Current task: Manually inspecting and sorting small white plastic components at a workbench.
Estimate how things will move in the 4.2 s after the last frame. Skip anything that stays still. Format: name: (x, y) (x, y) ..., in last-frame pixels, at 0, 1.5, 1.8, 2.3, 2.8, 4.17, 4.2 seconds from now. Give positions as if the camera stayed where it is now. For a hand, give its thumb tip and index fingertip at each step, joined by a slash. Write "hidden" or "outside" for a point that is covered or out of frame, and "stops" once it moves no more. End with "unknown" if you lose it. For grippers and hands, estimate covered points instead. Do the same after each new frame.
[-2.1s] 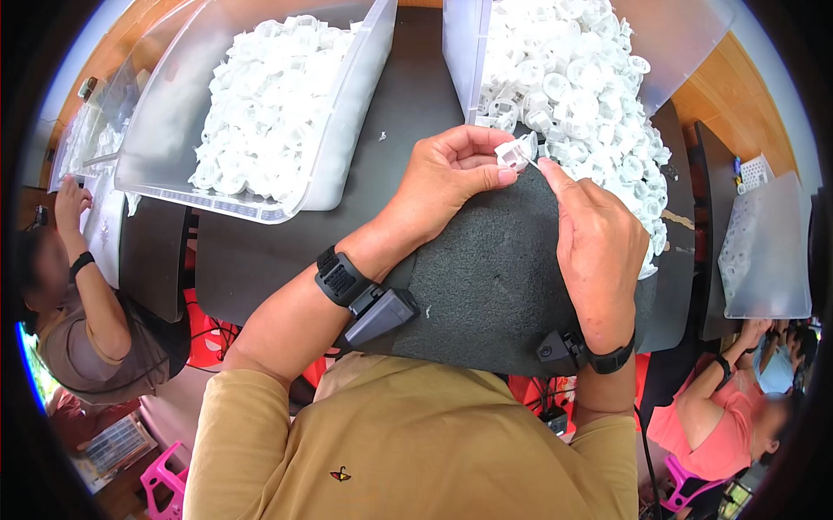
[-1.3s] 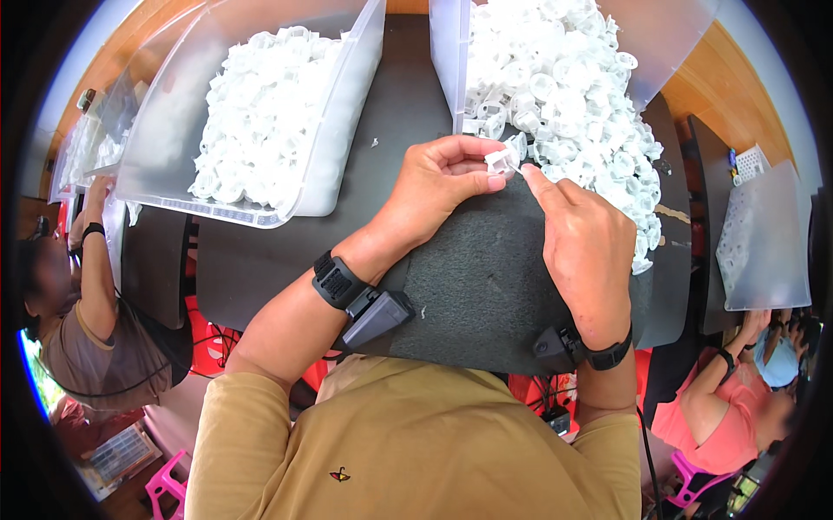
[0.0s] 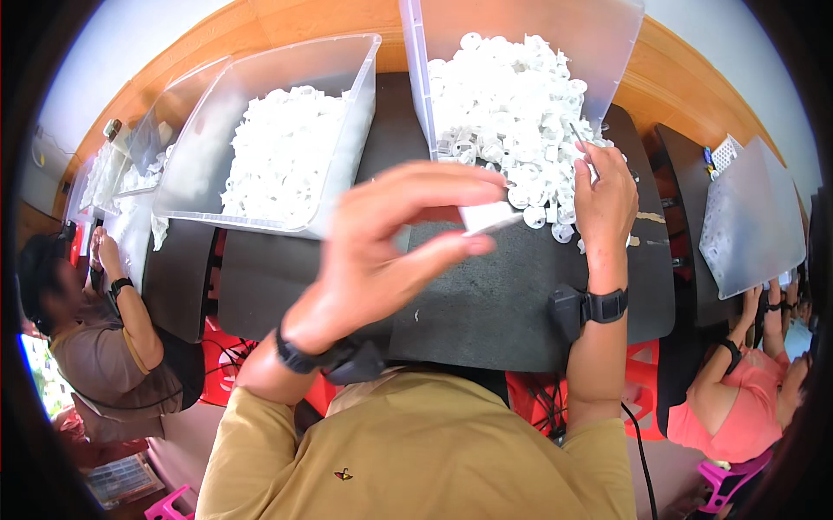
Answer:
thin metal trimming tool: (581, 140) (517, 173) (521, 173) (503, 181) (485, 188) stops
small white plastic component: hidden (490, 198) (489, 200) (476, 193) (468, 185) stops
left hand: (478, 246)/(485, 190) (488, 211)/(489, 183) (485, 213)/(488, 189) (477, 208)/(479, 185) (467, 198)/(463, 179) stops
right hand: (580, 165)/(582, 146) (499, 200)/(498, 191) (501, 197)/(498, 193) (520, 187)/(506, 180) (514, 208)/(492, 185) (509, 201)/(491, 181) (508, 200)/(491, 181)

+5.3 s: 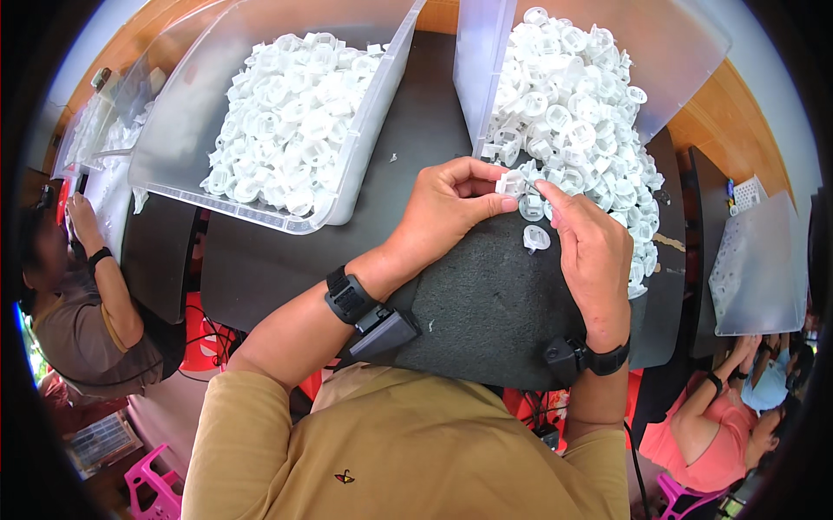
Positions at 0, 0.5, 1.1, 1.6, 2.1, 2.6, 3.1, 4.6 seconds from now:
left hand: (508, 203)/(505, 178) (512, 206)/(508, 180) (509, 215)/(510, 191) (512, 205)/(510, 177) (513, 201)/(511, 161) (513, 202)/(512, 165) (515, 203)/(513, 164) (508, 197)/(508, 169)

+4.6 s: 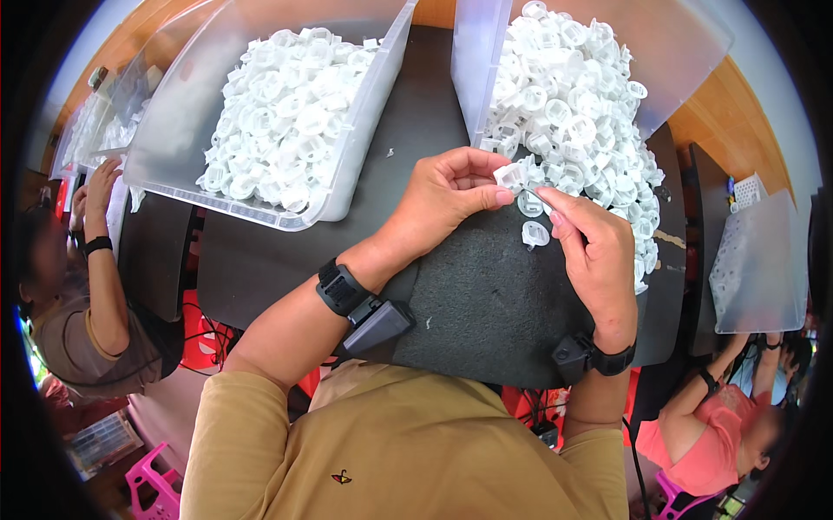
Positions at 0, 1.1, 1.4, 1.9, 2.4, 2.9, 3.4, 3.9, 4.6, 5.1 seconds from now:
thin metal trimming tool: (535, 195) (521, 189) (520, 190) (525, 190) (520, 190) (517, 200) (520, 191) (525, 201) (521, 202) (568, 190)
small white plastic component: (510, 178) (509, 178) (509, 180) (510, 180) (510, 179) (513, 188) (511, 183) (513, 184) (515, 189) (530, 188)
left hand: (506, 193)/(506, 164) (506, 195)/(506, 168) (505, 196)/(506, 169) (506, 198)/(506, 170) (506, 195)/(506, 169) (508, 207)/(511, 179) (509, 201)/(508, 175) (510, 204)/(508, 177) (510, 205)/(511, 178) (526, 207)/(523, 158)
right hand: (559, 213)/(548, 190) (552, 223)/(534, 190) (551, 224)/(533, 190) (557, 225)/(539, 194) (552, 226)/(535, 191) (546, 227)/(528, 196) (553, 226)/(534, 193) (553, 225)/(536, 200) (547, 223)/(531, 198) (557, 203)/(555, 171)

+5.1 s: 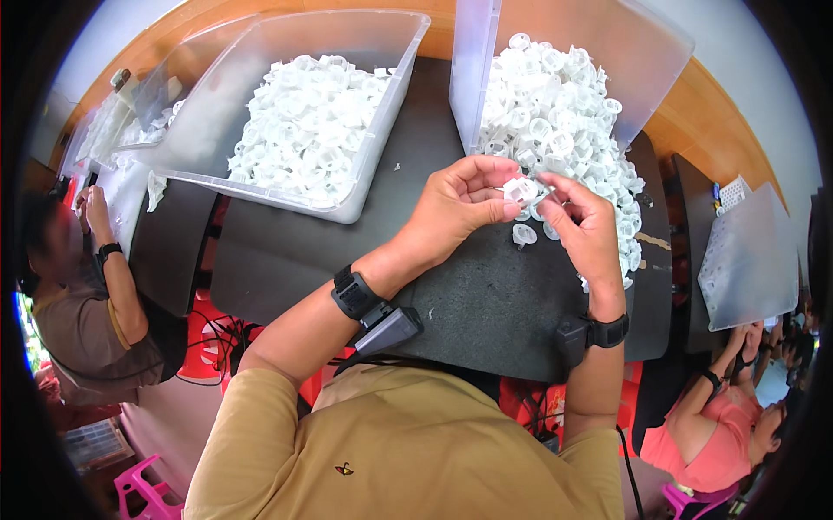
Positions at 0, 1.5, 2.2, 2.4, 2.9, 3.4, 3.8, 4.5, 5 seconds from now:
thin metal trimming tool: (552, 195) (558, 185) (548, 186) (543, 192) (534, 192) (525, 191) (517, 190) stops
small white plastic component: (523, 234) (517, 204) (514, 207) (514, 201) (516, 200) (512, 198) (501, 192) stops
left hand: (514, 207)/(511, 167) (508, 216)/(513, 188) (508, 218)/(512, 182) (502, 207)/(507, 178) (510, 213)/(514, 188) (506, 209)/(511, 186) (494, 197)/(497, 180) stops
right hand: (543, 206)/(540, 179) (532, 204)/(534, 202) (532, 205)/(534, 198) (530, 208)/(532, 200) (526, 201)/(529, 209) (529, 199)/(524, 209) (541, 214)/(524, 187) stops

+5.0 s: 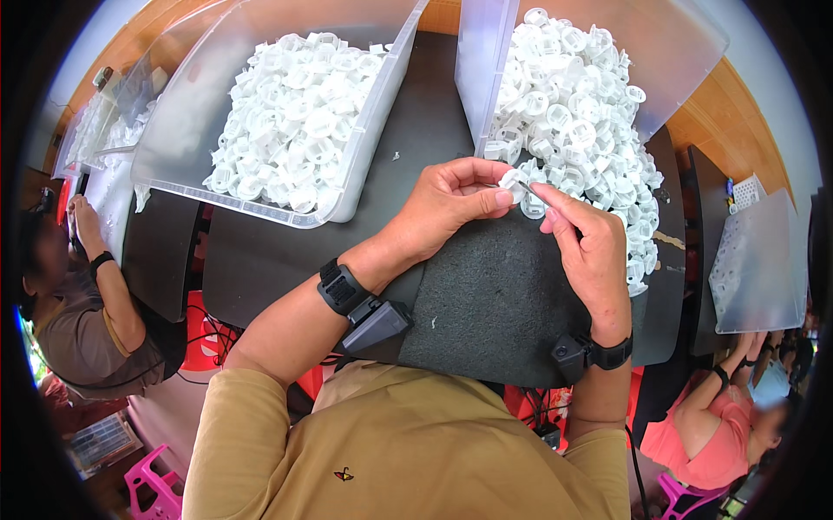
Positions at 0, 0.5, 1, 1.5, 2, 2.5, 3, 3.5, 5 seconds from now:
thin metal trimming tool: (527, 187) (527, 192) (522, 209) (533, 185) (530, 189) (531, 200) (537, 186) hidden (526, 201)
small white plastic component: (513, 185) (515, 188) (516, 200) (514, 179) (514, 184) (516, 189) (524, 208) (514, 183) (510, 198)
left hand: (505, 195)/(512, 175) (510, 203)/(513, 182) (510, 215)/(515, 187) (503, 187)/(512, 166) (505, 191)/(515, 172) (512, 200)/(518, 178) (512, 212)/(519, 192) (508, 197)/(512, 175) (511, 213)/(513, 188)
right hand: (556, 211)/(540, 186) (555, 217)/(538, 192) (552, 227)/(536, 205) (557, 210)/(548, 189) (555, 216)/(546, 192) (559, 225)/(544, 201) (545, 221)/(541, 193) (558, 199)/(552, 199) (553, 227)/(540, 205)

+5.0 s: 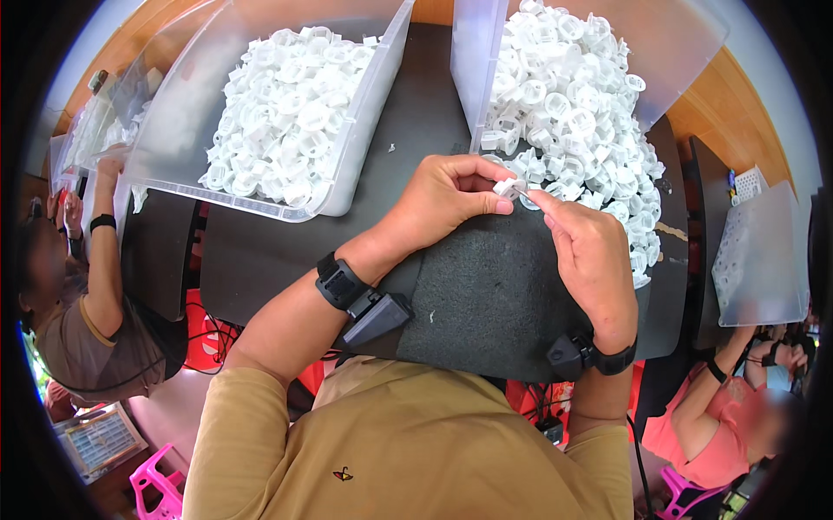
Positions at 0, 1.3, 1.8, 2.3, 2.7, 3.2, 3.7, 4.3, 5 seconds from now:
small white plastic component: (508, 188) (501, 172) stops
left hand: (509, 204)/(511, 178) (503, 187)/(499, 164) (505, 189)/(500, 165) (506, 198)/(501, 171) (503, 190)/(499, 165) unknown

